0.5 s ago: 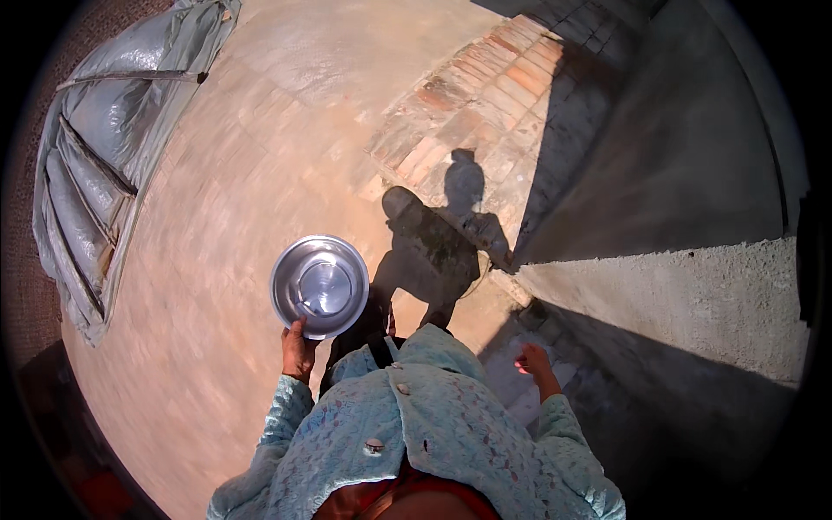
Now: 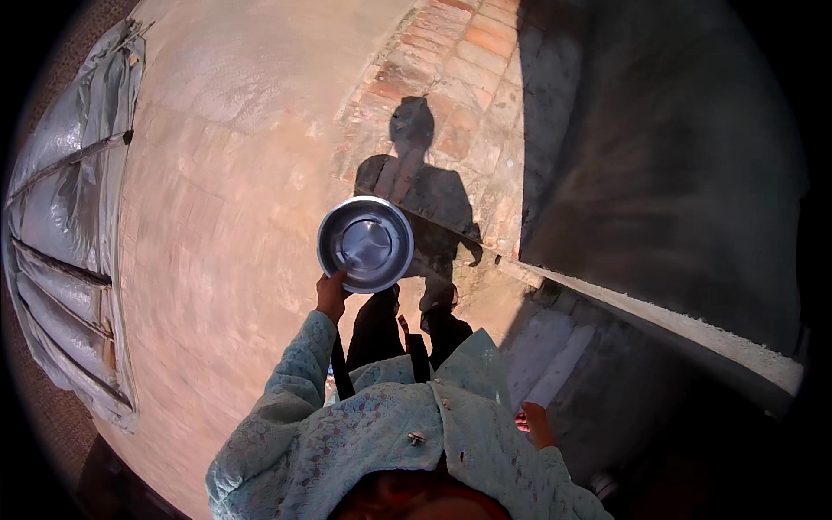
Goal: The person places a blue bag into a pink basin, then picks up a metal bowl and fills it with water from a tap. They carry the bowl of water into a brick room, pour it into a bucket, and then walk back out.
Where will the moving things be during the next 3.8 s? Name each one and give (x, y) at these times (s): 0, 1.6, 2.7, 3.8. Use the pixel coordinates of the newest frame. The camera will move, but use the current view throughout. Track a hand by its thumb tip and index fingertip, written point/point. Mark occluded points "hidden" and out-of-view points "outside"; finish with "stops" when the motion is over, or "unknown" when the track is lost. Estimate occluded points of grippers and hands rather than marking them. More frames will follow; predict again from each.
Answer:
round metal bowl: (365, 244) (430, 185) (430, 185) hidden
left hand: (341, 270)/(346, 266) (382, 246)/(375, 243) (360, 282)/(355, 277) (637, 378)/(634, 371)
right hand: (524, 403)/(520, 405) (490, 411)/(488, 411) (461, 471)/(454, 469) (535, 489)/(529, 486)

